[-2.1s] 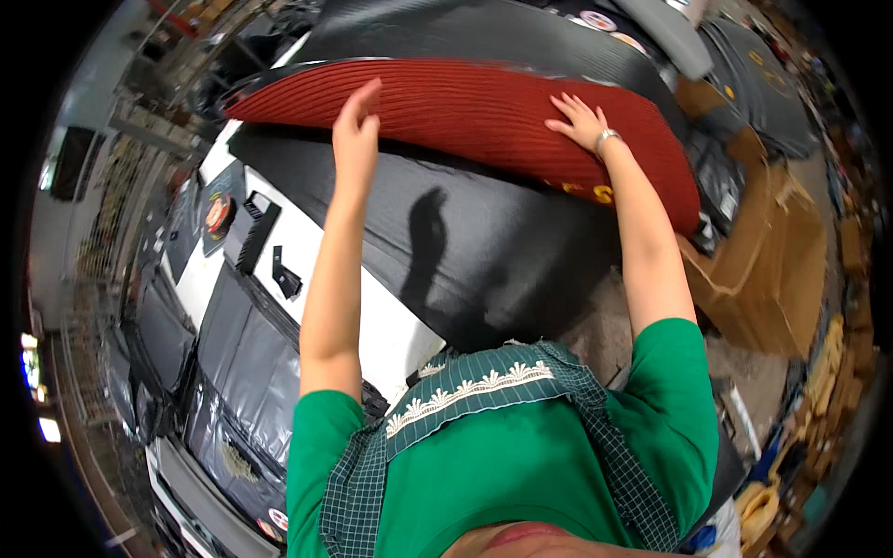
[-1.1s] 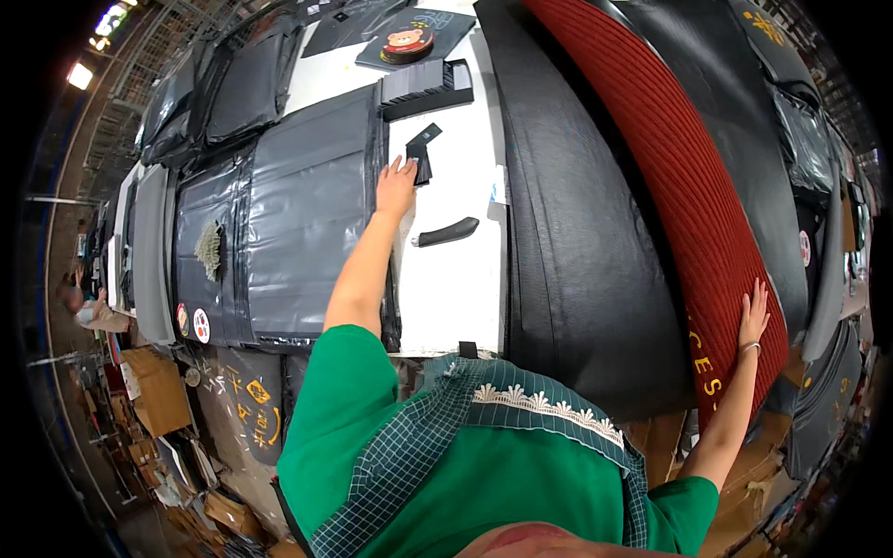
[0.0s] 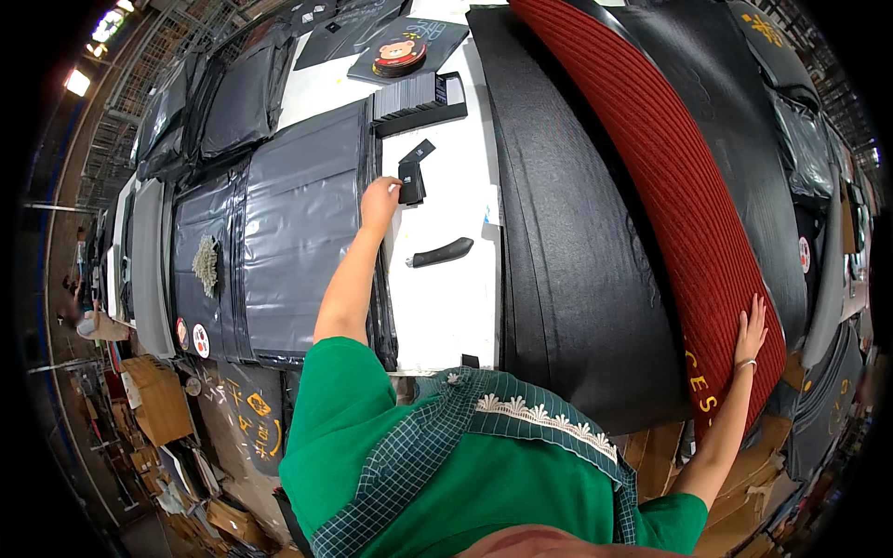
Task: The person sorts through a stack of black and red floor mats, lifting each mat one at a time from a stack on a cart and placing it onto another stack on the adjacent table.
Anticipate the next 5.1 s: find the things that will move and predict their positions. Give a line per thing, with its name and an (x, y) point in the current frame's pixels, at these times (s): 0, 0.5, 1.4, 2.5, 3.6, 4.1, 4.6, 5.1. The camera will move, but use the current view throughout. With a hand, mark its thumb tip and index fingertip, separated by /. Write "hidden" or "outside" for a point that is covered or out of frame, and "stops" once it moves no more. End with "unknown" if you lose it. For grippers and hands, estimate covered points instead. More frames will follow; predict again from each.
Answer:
dark red ribbed mat with black backing: hidden hidden (696, 148) hidden (700, 192) (699, 168) (662, 208) (671, 265)
small bunch of black tags: (410, 183) (410, 189) (412, 188) (555, 205) (444, 112) (414, 172) stops
left hand: (398, 190)/(397, 182) (404, 147)/(402, 137) (416, 168)/(386, 165) (551, 220)/(547, 195) (453, 123)/(436, 111) (478, 160)/(472, 137) (438, 256)/(436, 237) (556, 434)/(578, 445)

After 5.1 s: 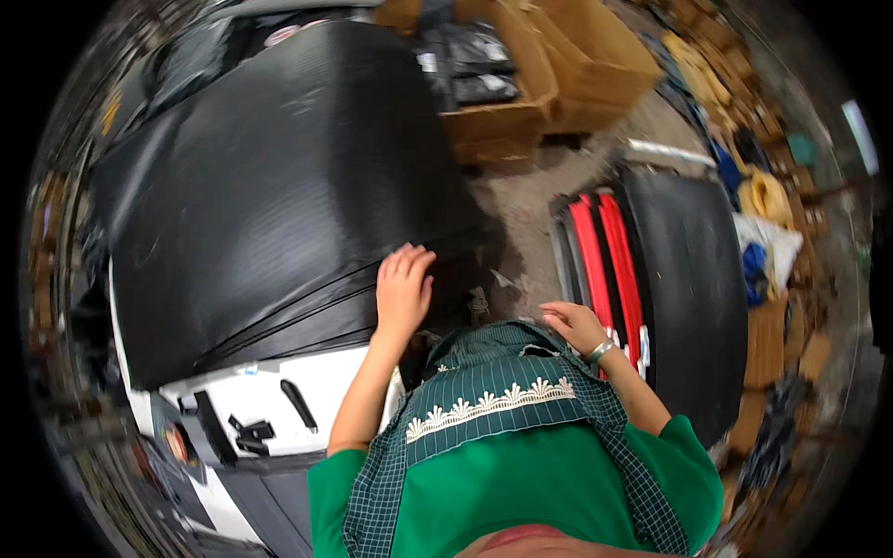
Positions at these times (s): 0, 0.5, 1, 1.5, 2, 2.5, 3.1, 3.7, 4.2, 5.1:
bunch of black embossed mats: (677, 293) (677, 293) (677, 293) (677, 293) (683, 312) (671, 308) (645, 319) (644, 318) (668, 319) (602, 294)
left hand: (426, 279)/(429, 255) (406, 240)/(420, 219) (386, 280)/(394, 269) (558, 315)/(569, 305) (606, 339)/(613, 334) (614, 336)/(612, 321) (618, 291)/(618, 295) (639, 291)/(630, 279) (663, 287)/(659, 272) (640, 283)/(622, 264)
right hand: (548, 319)/(544, 307) (607, 378)/(605, 372) (642, 380)/(651, 369) (629, 392)/(643, 377) (673, 381)/(677, 377) (667, 379)/(671, 374) (654, 383)/(657, 375) (626, 407)/(638, 393) (670, 419)/(677, 409) (704, 330)/(703, 339)

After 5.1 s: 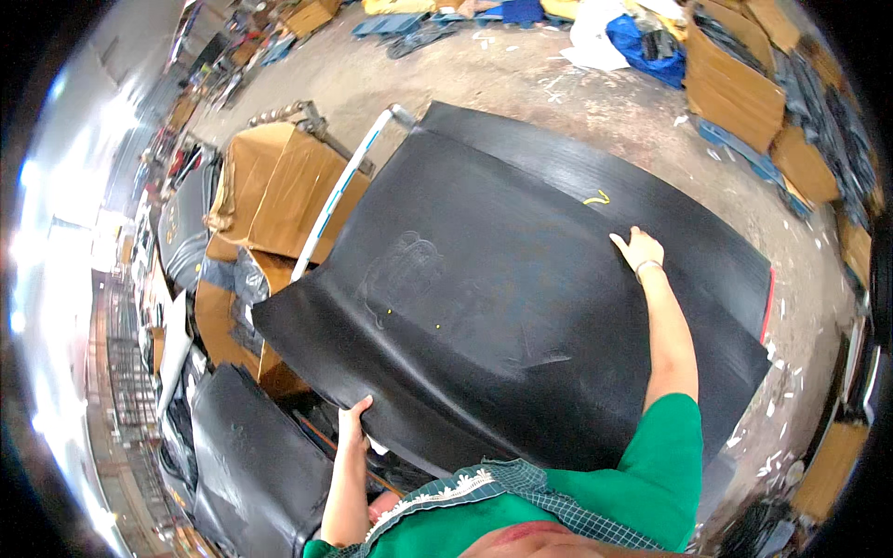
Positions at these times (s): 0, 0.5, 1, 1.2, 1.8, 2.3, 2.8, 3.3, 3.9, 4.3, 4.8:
bunch of black embossed mats: (502, 307) (490, 299) (342, 329) (212, 373) (265, 476) stops
bunch of black mats with yellow strip: (614, 188) (614, 188) (614, 188) (614, 188) (614, 188) (614, 188) (614, 188) (614, 188) (614, 188) (614, 188) (494, 285)
left hand: (370, 401)/(359, 387) (379, 390)/(375, 377) (328, 459)/(315, 433) (255, 512)/(243, 488) outside outside outside outside (367, 517)/(367, 511) (367, 484)/(366, 475) (440, 411)/(441, 401)
right hand: (612, 236)/(634, 235) (608, 251)/(635, 239) (349, 481)/(393, 453) (191, 531)/(185, 511) (237, 490)/(227, 490) (270, 497)/(256, 489) (286, 523)/(277, 526) (283, 524)/(280, 528) (445, 440)/(447, 425) (532, 422)/(537, 390) (522, 394)/(521, 376)

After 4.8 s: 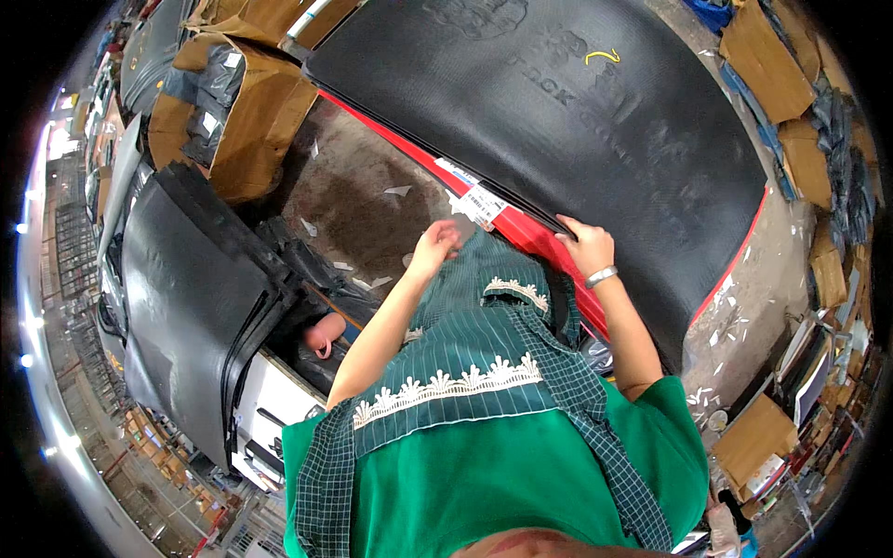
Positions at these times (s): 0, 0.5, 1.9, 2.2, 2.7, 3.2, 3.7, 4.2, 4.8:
bunch of black mats with yellow strip: (565, 119) (573, 102) (515, 121) (499, 113) (464, 110) (463, 91) (418, 33) (79, 261) (190, 346)
left hand: (456, 237)/(455, 226) (452, 185)/(456, 181) (338, 162)/(331, 146) (324, 172)/(319, 165) (342, 180)/(333, 174) (354, 173)/(350, 174) (334, 180)/(324, 160) (141, 434)/(128, 421) (225, 435)/(232, 430)
right hand: (559, 237)/(561, 218) (584, 206)/(585, 192) (554, 264)/(548, 253) (634, 90)/(646, 97) (629, 88)/(647, 96) (639, 93)/(660, 97) (608, 38)/(624, 24) unknown

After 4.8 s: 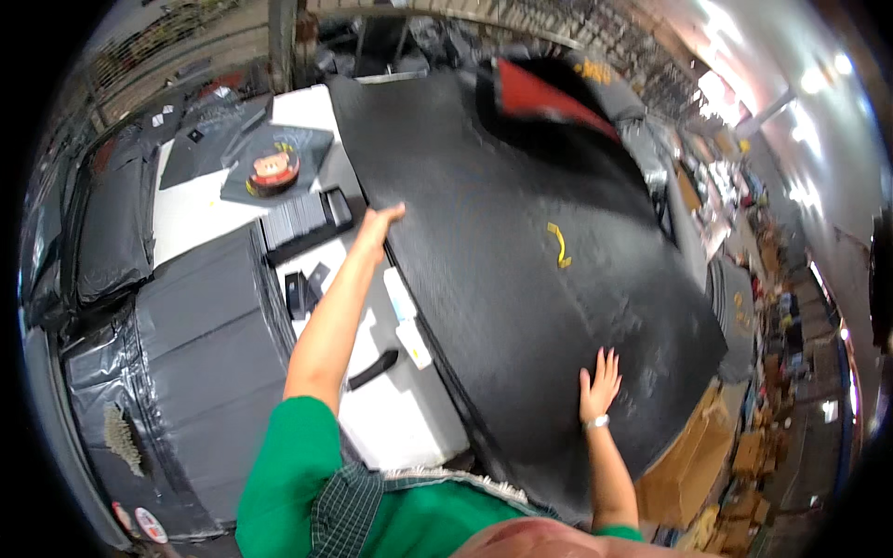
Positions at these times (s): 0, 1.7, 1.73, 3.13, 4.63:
bunch of black mats with yellow strip: (530, 265) (574, 306) stops
left hand: (401, 210)/(394, 210) (410, 482)/(424, 476) (411, 483)/(426, 478) outside outside
right hand: (582, 372)/(602, 351) outside outside outside outside

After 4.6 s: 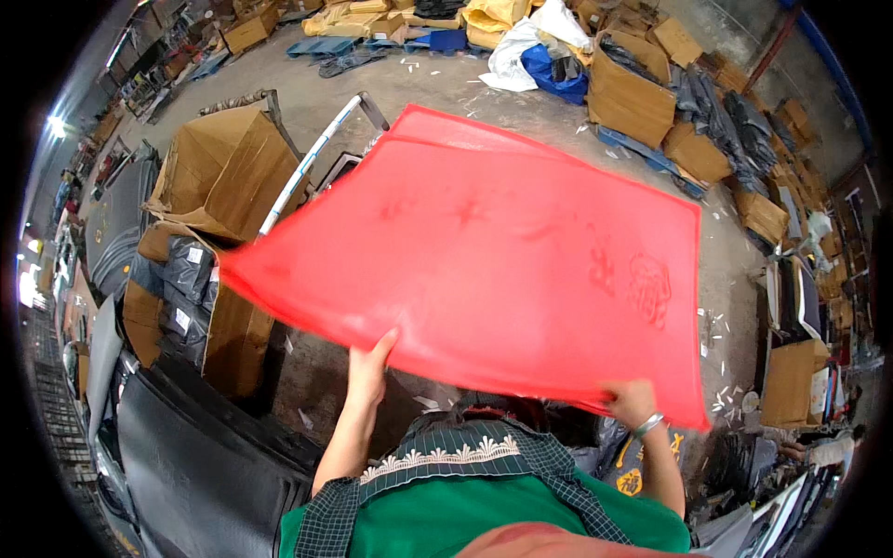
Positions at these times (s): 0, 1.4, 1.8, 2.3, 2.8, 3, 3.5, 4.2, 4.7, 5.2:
bunch of bright red embossed mats: (502, 258) (427, 261) (266, 258) (130, 504) (224, 556) (201, 519) stops
bunch of bright red embossed mats: hidden hidden hidden (308, 422) (308, 422) (308, 422) (308, 422) (498, 221) (504, 219) (470, 274)
left hand: (393, 330)/(380, 311) (390, 364)/(380, 357) (281, 442)/(261, 424) unknown
right hand: (604, 397)/(599, 388) (534, 179)/(552, 176) (435, 35)/(447, 11) unknown

